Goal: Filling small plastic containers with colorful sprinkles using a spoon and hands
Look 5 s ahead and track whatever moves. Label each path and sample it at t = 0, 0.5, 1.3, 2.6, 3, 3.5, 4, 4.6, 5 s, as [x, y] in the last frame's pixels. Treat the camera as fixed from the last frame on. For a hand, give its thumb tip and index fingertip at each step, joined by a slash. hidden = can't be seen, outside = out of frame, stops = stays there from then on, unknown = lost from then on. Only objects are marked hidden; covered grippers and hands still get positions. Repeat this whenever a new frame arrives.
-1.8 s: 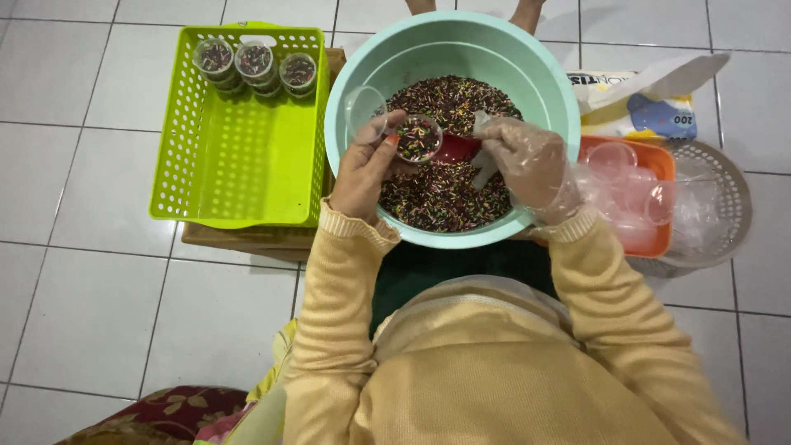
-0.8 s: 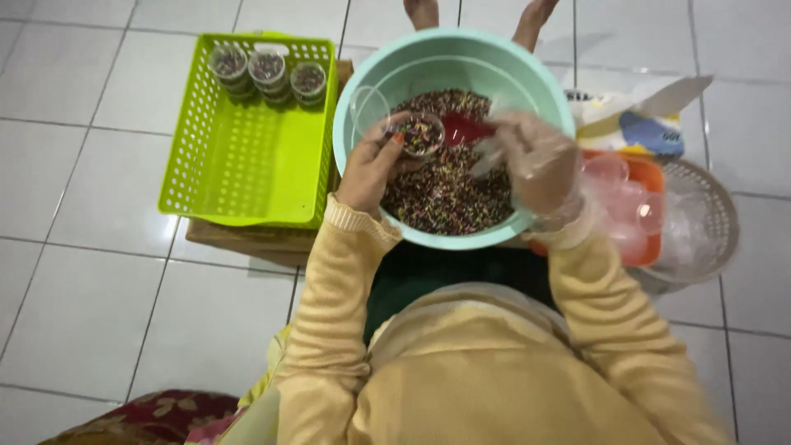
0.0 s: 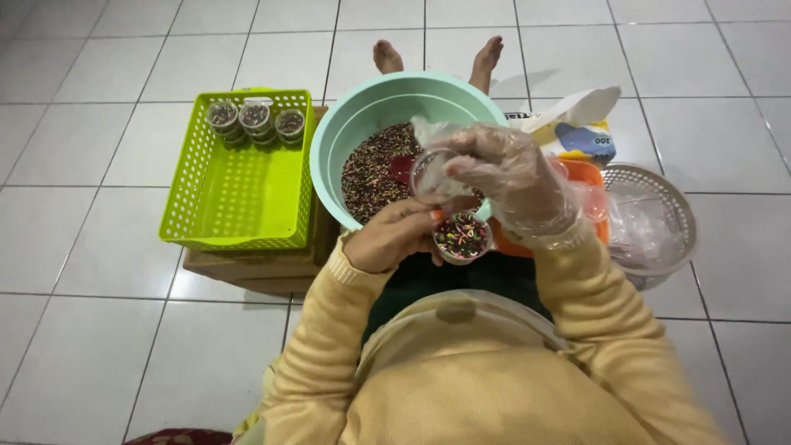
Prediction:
clear plastic cup with hinged lid: [460, 236] [457, 233] [392, 88] [388, 56] [394, 59] [404, 70] [411, 80] [401, 78] [389, 68]
left hand: [439, 215]/[460, 201] [429, 216]/[457, 193] [387, 87]/[389, 70] [383, 57]/[382, 52] [392, 56]/[388, 52] [401, 68]/[399, 60] [410, 82]/[403, 65] [401, 78]/[396, 53] [381, 73]/[377, 48]
right hand: [449, 161]/[442, 147] [472, 190]/[469, 187] [417, 85]/[410, 76] [404, 47]/[394, 49] [479, 10]/[404, 46] [483, 17]/[421, 45] [486, 14]/[396, 25] [485, 16]/[392, 33] [475, 14]/[389, 52]

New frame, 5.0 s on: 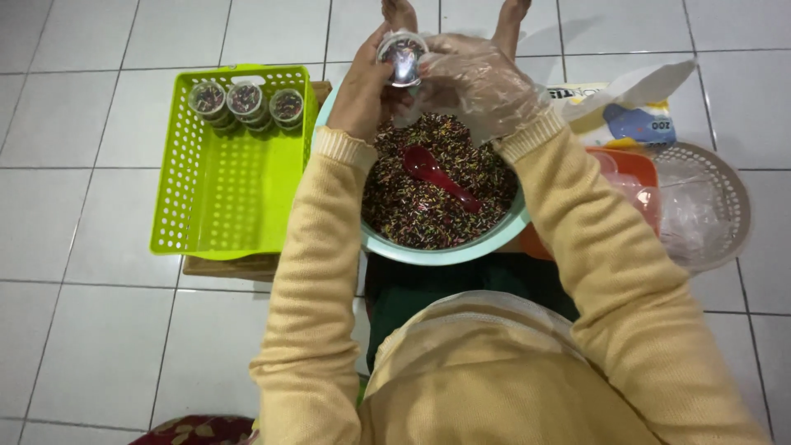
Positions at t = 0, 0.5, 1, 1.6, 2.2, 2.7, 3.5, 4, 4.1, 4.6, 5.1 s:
clear plastic cup with hinged lid: [403, 58] [249, 70] [289, 103] [290, 107] [290, 101] [290, 98] [278, 98] stops
left hand: [392, 63]/[387, 27] [243, 83]/[238, 72] [283, 113]/[282, 112] [290, 115]/[287, 117] [291, 110]/[288, 110] [289, 113]/[282, 109] [258, 99]/[251, 97] [376, 186]/[363, 168] [393, 192]/[381, 174] stops
right hand: outside/[403, 41] [498, 138]/[450, 113] [466, 184]/[452, 148] [467, 188]/[452, 161] [468, 188]/[453, 165] [465, 191]/[452, 170] [459, 183]/[449, 171] [615, 166]/[623, 147] [688, 160]/[706, 139] [666, 208]/[670, 208] [623, 242]/[655, 196]

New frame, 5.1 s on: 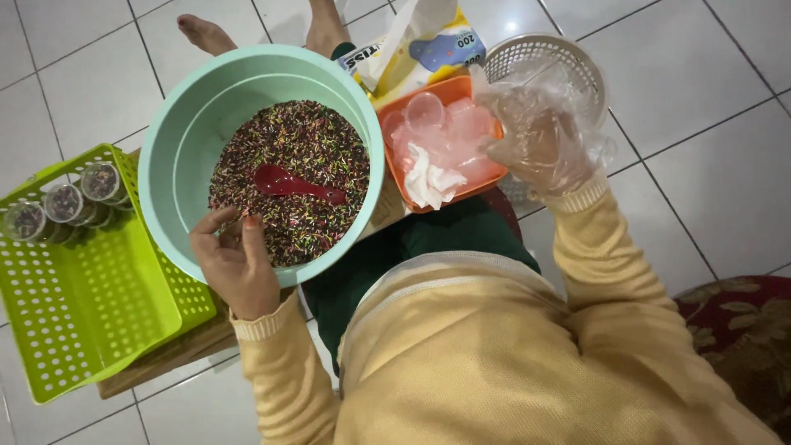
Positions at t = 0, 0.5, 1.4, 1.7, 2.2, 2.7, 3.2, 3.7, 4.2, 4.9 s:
clear plastic cup with hinged lid: [468, 121] [465, 113] [395, 182] [373, 191] [360, 199] [311, 164] [246, 119] [305, 125] [347, 139] [201, 204]
crumpled white tissue: [430, 179] [430, 179] [430, 179] [430, 179] [419, 156] [310, 150] [293, 143] [361, 130] [373, 172] [409, 122]
left hand: [244, 221]/[222, 213] [334, 217]/[331, 201] [371, 187]/[369, 146] [358, 206]/[346, 165] [345, 207]/[337, 171] [272, 138]/[289, 128] [222, 117]/[245, 107] [295, 124]/[299, 102] [325, 125]/[330, 113] [165, 189]/[170, 181]
right hand: [482, 158]/[482, 104] [496, 88]/[499, 106] [421, 164]/[425, 141] [439, 173]/[441, 145] [432, 133]/[440, 133] [363, 132]/[360, 116] [333, 155]/[332, 141] [358, 161]/[359, 148] [358, 167]/[359, 155] [449, 149]/[433, 136]

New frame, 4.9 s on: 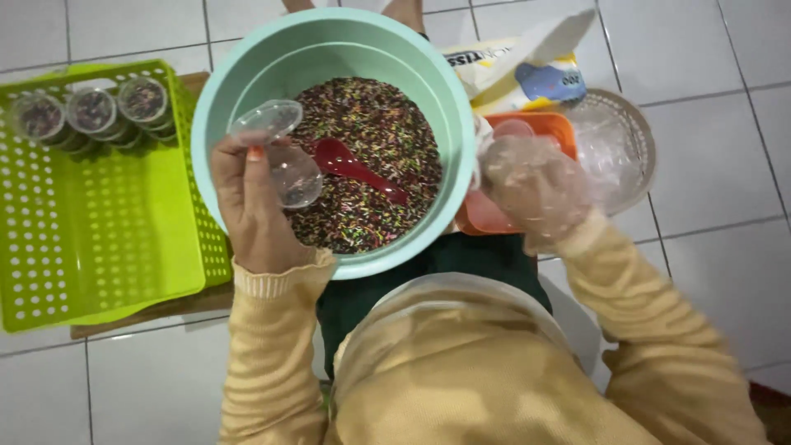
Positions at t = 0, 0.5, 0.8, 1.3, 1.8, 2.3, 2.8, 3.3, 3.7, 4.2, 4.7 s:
red plastic spoon: [352, 167] [352, 167] [339, 161] [327, 144] [324, 115] [313, 100] [315, 82] [323, 84] [317, 62] [301, 72] [334, 89]
clear plastic cup with hinged lid: [292, 177] [253, 160] [254, 161] [250, 161] [252, 169] [242, 167] [241, 167] [259, 143] [267, 146] [252, 138] [261, 137]
left hand: [254, 149]/[262, 142] [220, 134]/[225, 122] [216, 135]/[228, 125] [204, 140]/[223, 131] [194, 141]/[201, 142] [197, 140]/[188, 158] [211, 151]/[214, 147] [296, 157]/[230, 108] [297, 156]/[233, 104] [285, 145]/[206, 93] [288, 151]/[235, 101]
right hand: [506, 179]/[495, 161] [495, 151]/[455, 150] [340, 165]/[359, 153] [303, 127]/[311, 127] [338, 89]/[328, 96] [347, 126]/[336, 119] [333, 54]/[340, 68] [346, 52]/[342, 63] outside [341, 29]/[349, 50] [371, 39]/[364, 49]

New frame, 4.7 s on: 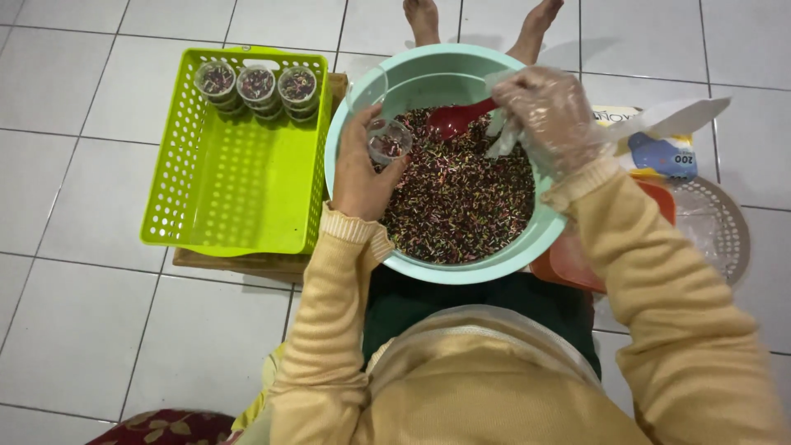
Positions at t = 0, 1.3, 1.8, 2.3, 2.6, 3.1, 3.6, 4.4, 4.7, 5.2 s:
red plastic spoon: [460, 117] [457, 101] [472, 98] [471, 105] [436, 105] [463, 115] [436, 102] [463, 103] [431, 105] [453, 129]
right hand: [505, 84]/[495, 90] [531, 79]/[517, 77] [502, 76]/[500, 85] [572, 98]/[510, 101] [496, 77]/[498, 93] [473, 101]/[480, 108] [500, 86]/[492, 82] [557, 86]/[516, 81] [495, 69]/[494, 89] [480, 99]/[469, 113]

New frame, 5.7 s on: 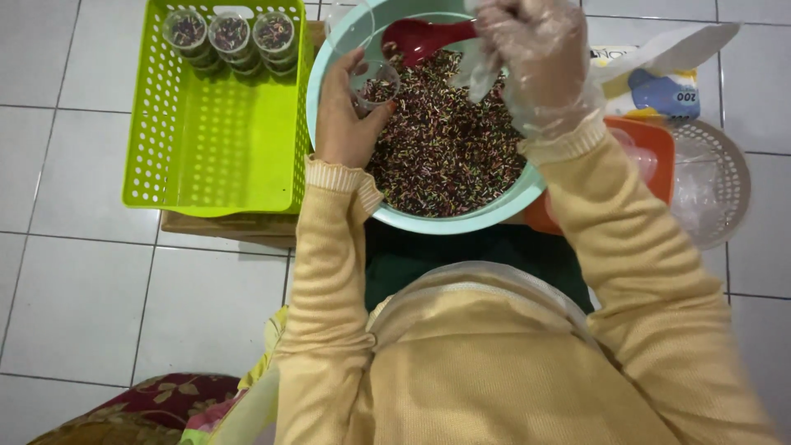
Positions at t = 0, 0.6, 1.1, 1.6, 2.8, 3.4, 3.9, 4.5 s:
red plastic spoon: [424, 37] [423, 86] [428, 44] [432, 87] [437, 76] [427, 47] [427, 69] [415, 46]
right hand: [482, 16]/[472, 23] [443, 56]/[441, 77] [552, 29]/[499, 32] [447, 51]/[441, 62] [466, 32]/[469, 58] [476, 39]/[469, 62] [442, 25]/[440, 35] [462, 84]/[442, 59]

